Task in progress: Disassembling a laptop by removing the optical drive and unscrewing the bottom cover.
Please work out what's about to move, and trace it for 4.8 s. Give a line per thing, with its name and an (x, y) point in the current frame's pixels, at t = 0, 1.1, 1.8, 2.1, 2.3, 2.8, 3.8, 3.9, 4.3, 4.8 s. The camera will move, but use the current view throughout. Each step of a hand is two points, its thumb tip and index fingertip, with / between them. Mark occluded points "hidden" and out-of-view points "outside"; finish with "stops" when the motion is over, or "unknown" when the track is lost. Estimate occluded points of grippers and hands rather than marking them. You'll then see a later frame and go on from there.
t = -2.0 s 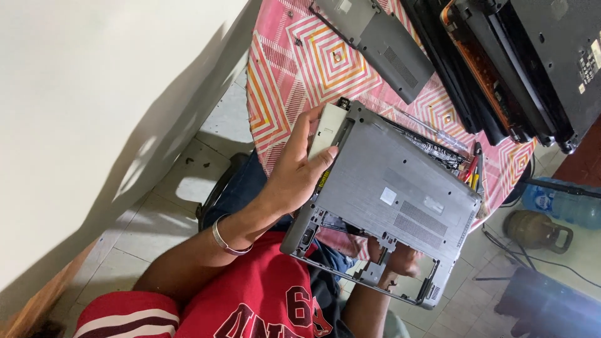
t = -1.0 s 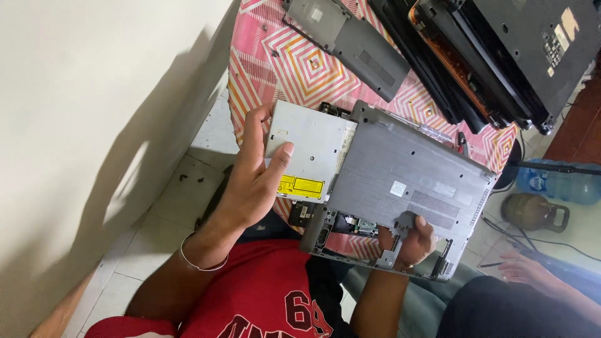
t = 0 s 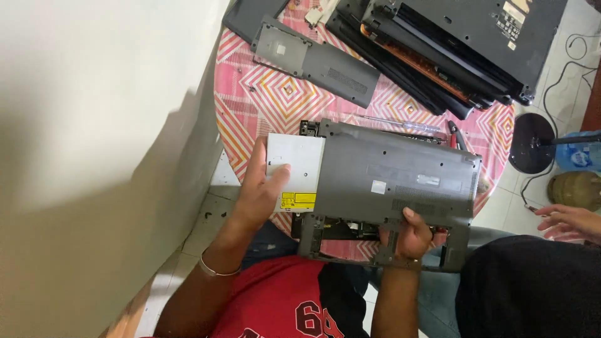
silver optical drive with yellow label: (296, 173) (300, 165) (297, 158) (301, 180) (300, 187) (307, 200) (307, 169) (309, 168) (312, 158) (294, 158)
dark gray laptop bottom cover: (390, 195) (387, 197) (395, 198) (394, 207) (397, 210) (397, 212) (396, 195) (395, 195) (395, 192) (411, 200)
left hand: (293, 172)/(288, 142) (301, 159)/(303, 139) (293, 158)/(297, 143) (293, 175)/(300, 156) (294, 183)/(296, 157) (303, 206)/(308, 186) (303, 165)/(315, 145) (302, 147)/(313, 146) (309, 135)/(314, 139) (280, 132)/(286, 131)
right hand: (416, 203)/(397, 192) (376, 216)/(371, 222) (470, 221)/(477, 194) (463, 218)/(469, 192) (465, 223)/(471, 197) (460, 226)/(468, 198) (460, 214)/(465, 189) (458, 211)/(462, 188) (463, 202)/(468, 179) (480, 212)/(492, 183)

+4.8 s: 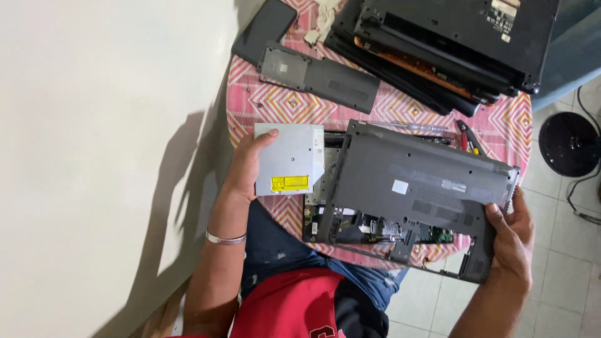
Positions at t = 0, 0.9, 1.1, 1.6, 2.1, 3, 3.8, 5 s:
silver optical drive with yellow label: (289, 159) (269, 155) (270, 165) (277, 149) (289, 143) (272, 137) stops
dark gray laptop bottom cover: (418, 199) (392, 189) (390, 189) (386, 185) (392, 190) (397, 198) (378, 183) (397, 194)
left hand: (276, 136)/(284, 136) (256, 133)/(251, 128) (265, 142)/(263, 138) (269, 125)/(263, 119) (292, 130)/(295, 121) (310, 139)/(312, 133) (310, 134)/(315, 126) (310, 204)/(305, 198)
right hand: (489, 205)/(502, 176) (456, 179)/(479, 158) (455, 174)/(477, 158) (456, 172)/(476, 160) (464, 174)/(478, 163) (463, 179)/(474, 164) (477, 180)/(475, 163) (478, 233)/(475, 203)

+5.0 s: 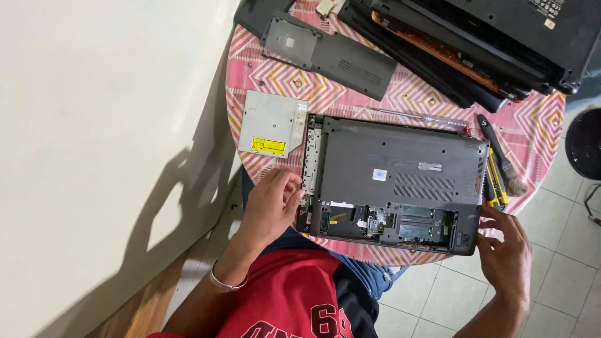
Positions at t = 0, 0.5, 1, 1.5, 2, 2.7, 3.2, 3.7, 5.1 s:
red-shaft screwdriver with tan handle: (486, 195) (493, 195) (526, 134) (337, 106) (332, 104) (327, 88) (322, 91) (326, 82) (344, 107)
left hand: (303, 193)/(299, 185) (313, 243)/(316, 195) (290, 137)/(304, 123) (308, 116)/(314, 115) (310, 117)/(318, 114) (326, 115)/(320, 112) (330, 110)/(318, 115) (330, 111)/(326, 102) (313, 121)/(322, 105)
right hand: (481, 237)/(483, 205) (502, 230)/(501, 216) (546, 165)/(530, 153) (338, 108)/(341, 89) (328, 107)/(333, 82) (301, 95)/(322, 68) (327, 87)/(305, 59) (305, 88)/(329, 84) (327, 86)/(363, 105)

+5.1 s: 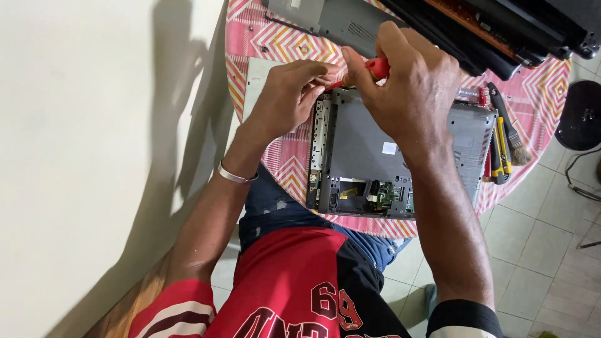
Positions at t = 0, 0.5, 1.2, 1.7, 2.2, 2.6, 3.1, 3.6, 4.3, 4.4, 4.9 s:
dark gray laptop bottom cover: (404, 156) (404, 156) (404, 156) (403, 156) (394, 153) (381, 152) (375, 149) (378, 141) stops
red-shaft screwdriver with tan handle: (362, 73) (351, 66) (396, 71) (495, 171) (485, 169) (481, 166) (483, 168) stops
left hand: (322, 92)/(333, 74) (334, 84)/(336, 81) (314, 94)/(324, 83) (323, 146)/(319, 147) (318, 139)/(310, 139) (311, 140)/(306, 136) (312, 143)/(309, 130) (373, 174)/(378, 168) (411, 210)/(417, 208) (409, 210)/(414, 206) (405, 209)/(409, 203)
right hand: (346, 49)/(385, 70) (328, 64)/(356, 59) (392, 74)/(425, 65) (481, 186)/(484, 187) (471, 184)/(477, 177) (471, 180)/(481, 170) (473, 179)/(479, 170) (478, 182)/(483, 171) (475, 186)/(485, 176) stops

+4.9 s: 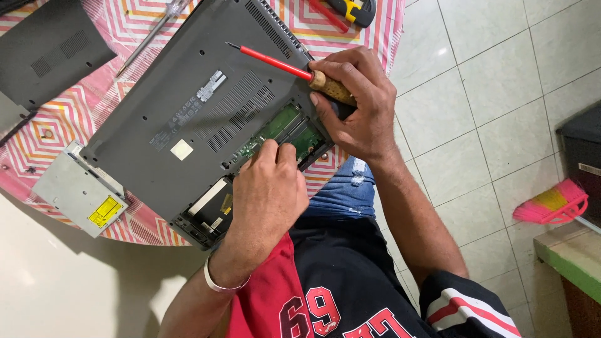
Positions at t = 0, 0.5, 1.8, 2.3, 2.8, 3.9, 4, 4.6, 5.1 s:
dark gray laptop bottom cover: (208, 127) (213, 123) (216, 120) (210, 129) (212, 153) (224, 162) (223, 163) (236, 168) (239, 162)
opened laptop body with exposed motherboard: (208, 130) (208, 130) (208, 130) (208, 130) (220, 146) (226, 161) (224, 162) (238, 171) (240, 165)
red-shaft screwdriver with tan handle: (299, 72) (301, 72) (302, 74) (303, 77) (313, 81) (334, 156) (335, 164) (366, 166) (366, 176)
left hand: (290, 169)/(288, 161) (292, 170)/(289, 167) (296, 171)/(295, 173) (300, 169)/(297, 169) (152, 213)/(124, 205) (160, 198)/(125, 182) (157, 199)/(123, 181) (246, 112)/(230, 75) (313, 84)/(294, 55)
right hand: (310, 91)/(314, 66) (312, 90)/(315, 66) (316, 89)/(315, 67) (319, 94)/(314, 72) (321, 103)/(326, 80) (334, 178)/(339, 155) (339, 184)/(341, 167) (343, 193)/(351, 175) (338, 223)/(348, 184)

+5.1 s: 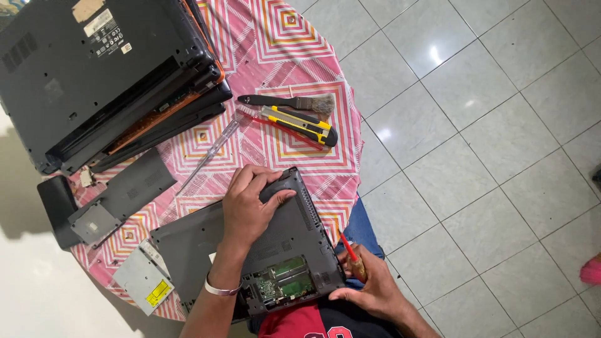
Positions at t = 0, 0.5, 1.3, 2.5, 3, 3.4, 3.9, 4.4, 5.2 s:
opened laptop body with exposed motherboard: (251, 252) (250, 254) (245, 254) (243, 253) (243, 262) (244, 258) (249, 258) (249, 258) (244, 261)
red-shaft screwdriver with tan handle: (352, 253) (357, 263) (354, 275) (359, 275) (362, 277) (362, 262) (359, 272) (348, 215) (289, 166)
left hand: (294, 192)/(280, 174) (291, 190)/(274, 181) (287, 188)/(268, 183) (291, 198)/(278, 187) (287, 192)/(277, 182) (287, 189)/(278, 182) (290, 187)/(283, 182) (165, 293)/(158, 286) (200, 315)/(179, 300)
right hand: (330, 297)/(339, 261) (331, 294)/(338, 261) (332, 289)/(342, 271) (337, 296)/(335, 260) (338, 296)/(336, 261) (336, 291)/(355, 277) (332, 297)/(353, 280) (344, 233)/(353, 222) (320, 202)/(318, 184)

